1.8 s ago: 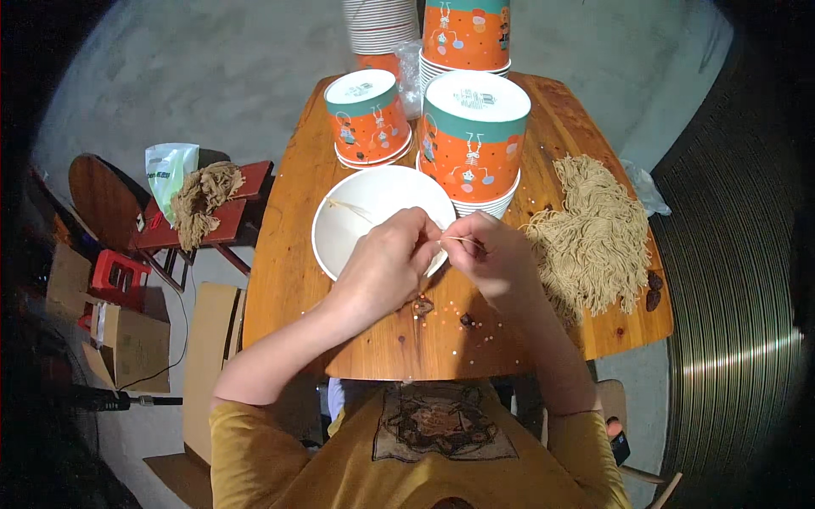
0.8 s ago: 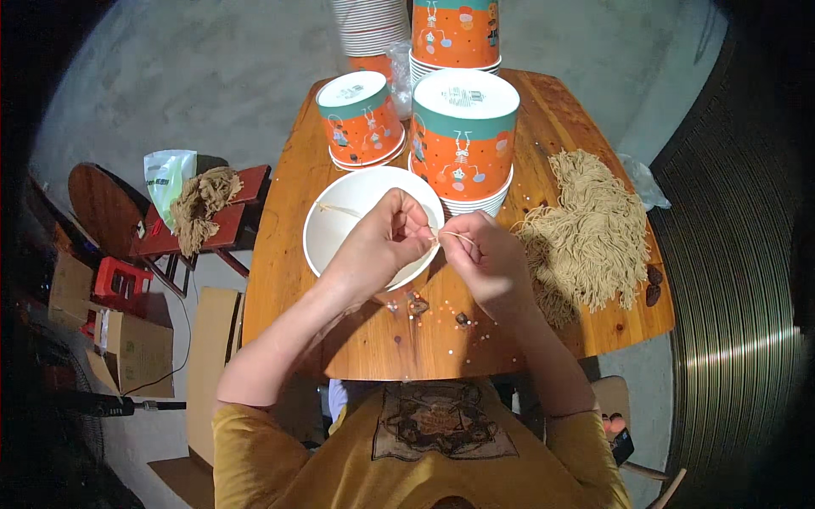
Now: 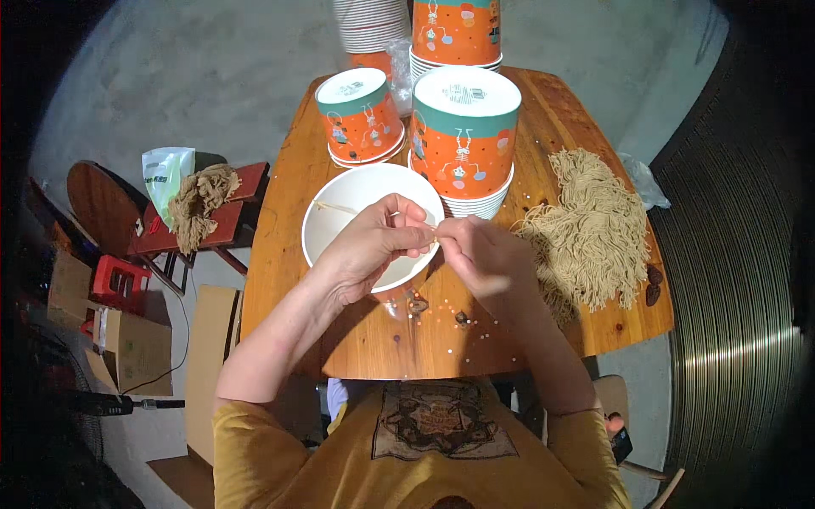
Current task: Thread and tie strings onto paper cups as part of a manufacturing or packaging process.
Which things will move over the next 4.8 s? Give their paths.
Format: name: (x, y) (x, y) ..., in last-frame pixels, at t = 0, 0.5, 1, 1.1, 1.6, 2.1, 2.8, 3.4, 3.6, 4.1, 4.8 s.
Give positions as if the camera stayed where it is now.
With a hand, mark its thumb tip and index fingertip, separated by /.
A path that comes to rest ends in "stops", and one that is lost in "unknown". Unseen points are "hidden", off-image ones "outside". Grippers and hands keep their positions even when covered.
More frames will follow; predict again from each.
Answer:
orange and teal paper cup: (368, 227) (363, 227) (360, 224) (361, 224) (362, 226) (363, 229) (293, 220) (252, 227) (199, 280) (252, 130) (270, 72)
beige string: (352, 211) (363, 214) (361, 214) (362, 213) (361, 213) (382, 211) (375, 178) (367, 205) (366, 194) hidden hidden
left hand: (429, 237)/(420, 217) (435, 240)/(433, 223) (426, 247)/(425, 225) (428, 248)/(423, 227) (431, 238)/(422, 226) (423, 275)/(407, 259) (368, 251)/(363, 240) (346, 271)/(350, 256) (300, 240)/(306, 211) (300, 83)/(315, 84) (334, 82)/(311, 49)
right hand: (451, 242)/(445, 229) (450, 236)/(451, 234) (457, 231)/(458, 231) (459, 231)/(459, 231) (447, 246)/(448, 232) (465, 244)/(471, 240) (372, 225)/(371, 217) (384, 201)/(382, 192) (409, 173)/(409, 169) (350, 124)/(366, 85) (366, 62)/(386, 46)

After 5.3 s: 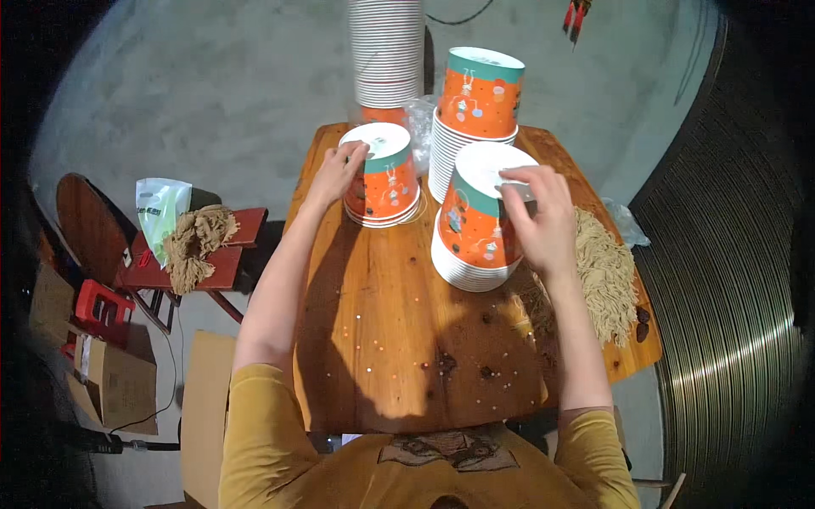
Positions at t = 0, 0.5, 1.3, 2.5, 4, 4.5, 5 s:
orange and teal paper cup: (381, 168) (404, 190) stops
orange and teal paper cup: (486, 204) (478, 203) (524, 180) (412, 290) (393, 282) stops
beige string: hidden hidden hidden (477, 320) (450, 324) (450, 324) (438, 315)
left hand: (362, 155)/(364, 144) (466, 262)/(423, 197) (482, 260)/(466, 201) (462, 354)/(450, 294) (417, 333)/(419, 316) (418, 329)/(427, 306) (422, 330)/(431, 303)
right hand: (508, 191)/(507, 178) (505, 190)/(507, 186) (632, 215)/(634, 203) (486, 320)/(489, 313) (436, 323)/(448, 323) (432, 315)/(440, 314) (431, 315)/(443, 310)

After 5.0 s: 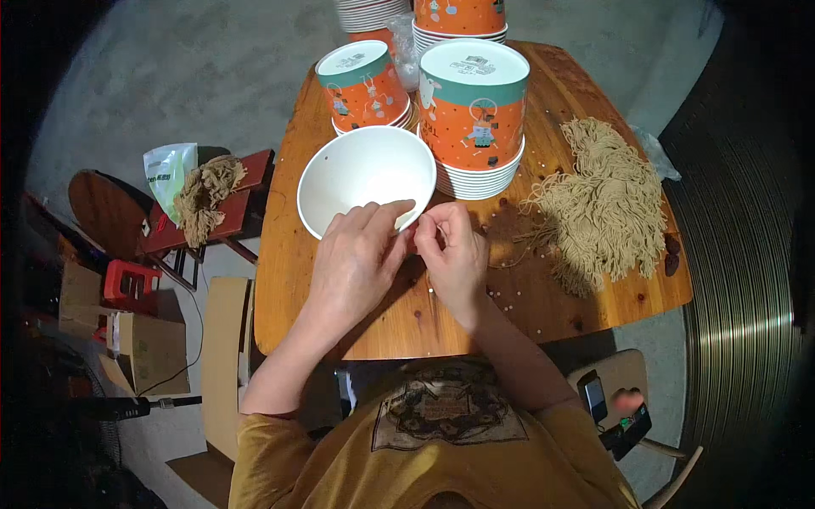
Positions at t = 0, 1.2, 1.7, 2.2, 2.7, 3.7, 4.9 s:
beige string: (424, 223) (429, 200) (430, 183) (440, 192) (439, 198) (433, 201) (428, 198)
left hand: (400, 236)/(408, 204) (430, 178)/(427, 187) (430, 194)/(429, 203) (434, 197)/(432, 201) (432, 194)/(436, 195) (425, 196)/(430, 181) (413, 202)/(427, 177)
right hand: (417, 223)/(430, 217) (437, 213)/(440, 216) (429, 182)/(436, 176) (443, 179)/(450, 182) (435, 210)/(446, 212) (443, 218)/(437, 200) (438, 204)/(443, 198)

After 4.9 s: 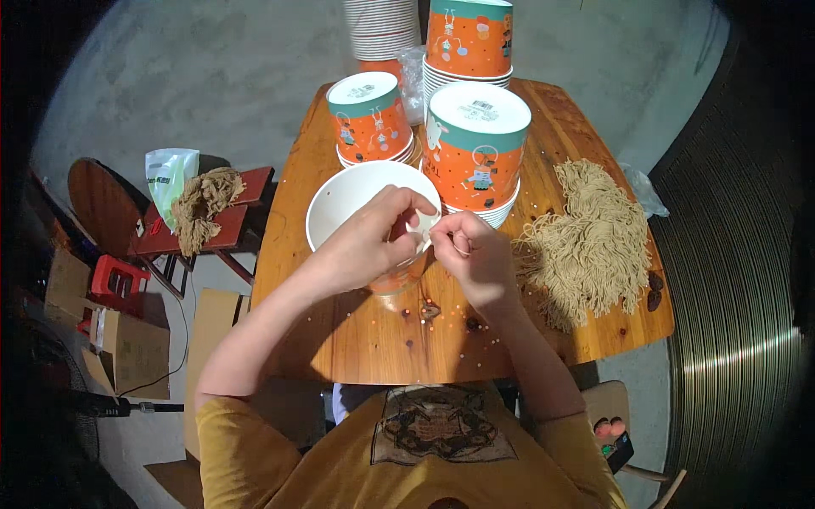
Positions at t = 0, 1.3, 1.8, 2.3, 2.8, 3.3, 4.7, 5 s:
beige string: (428, 234) (430, 241) (428, 238) (430, 236) (430, 230) (439, 240) (446, 245) (438, 246)
left hand: (413, 238)/(428, 215) (414, 239)/(407, 230) (420, 243)/(415, 215) (421, 247)/(419, 218) (432, 248)/(432, 222) (426, 247)/(430, 219) (425, 246)/(425, 229) (424, 248)/(424, 230)

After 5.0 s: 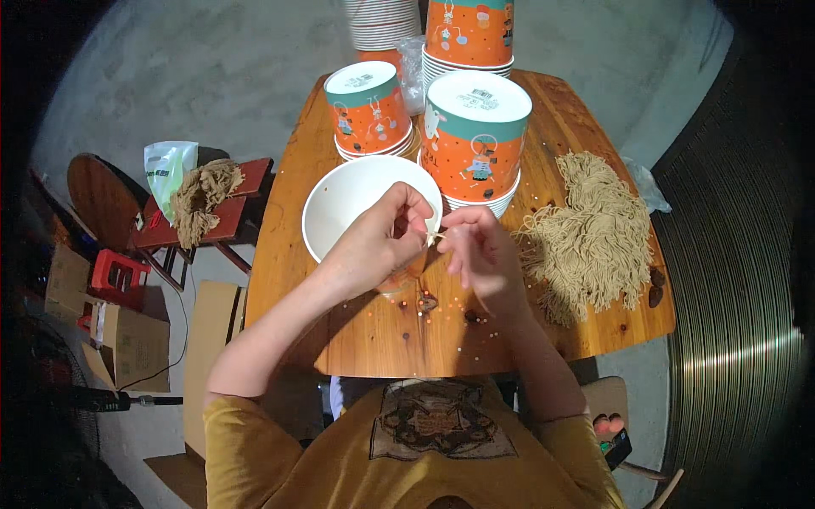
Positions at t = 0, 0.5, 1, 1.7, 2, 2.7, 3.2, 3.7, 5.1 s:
beige string: (436, 237) (429, 239) (416, 251) (422, 251) (425, 253) (421, 251) (424, 246) (418, 248) (389, 235)
left hand: (421, 238)/(422, 220) (418, 240)/(418, 225) (406, 256)/(403, 243) (409, 253)/(402, 247) (412, 251)/(404, 244) (410, 245)/(403, 242) (414, 245)/(402, 240) (407, 245)/(399, 240) (405, 247)/(400, 243)
right hand: (447, 237)/(446, 225) (430, 253)/(440, 236) (420, 258)/(430, 247) (424, 261)/(432, 250) (433, 254)/(438, 242) (429, 257)/(433, 247) (428, 252)/(432, 245) (429, 252)/(434, 244) (425, 249)/(429, 238)

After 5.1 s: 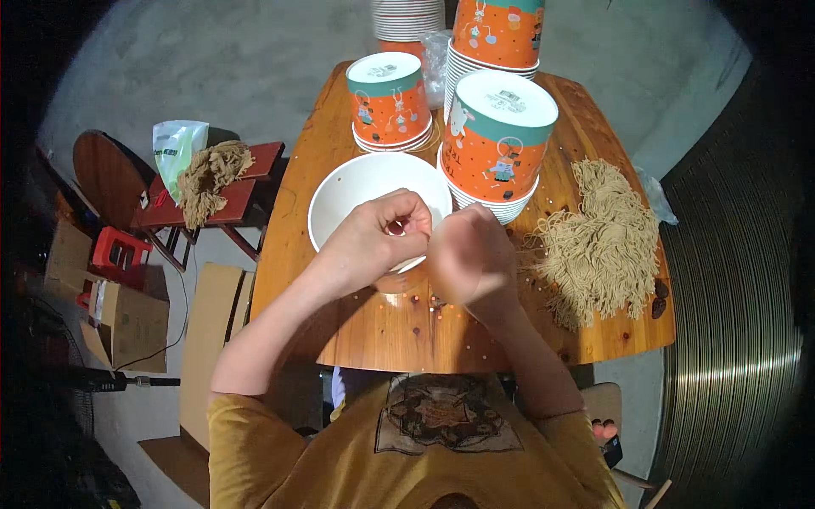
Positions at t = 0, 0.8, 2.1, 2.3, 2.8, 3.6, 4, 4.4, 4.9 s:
beige string: (407, 230) (431, 240) (430, 239) (435, 242) (434, 238) (444, 251) (449, 244) (455, 250) (448, 252)
left hand: (424, 243)/(419, 239) (416, 239)/(410, 238) (420, 222)/(415, 230) (428, 233)/(419, 234) (416, 228)/(415, 232) (426, 241)/(421, 238) (427, 254)/(427, 243) (432, 244)/(427, 238) (430, 245)/(427, 237)
right hand: (442, 246)/(448, 235) (443, 246)/(448, 236) (443, 247)/(451, 238) (445, 244)/(452, 237) (444, 247)/(450, 238) (463, 233)/(460, 233) (461, 234)/(465, 228) (445, 257)/(455, 252) (459, 256)/(463, 258)

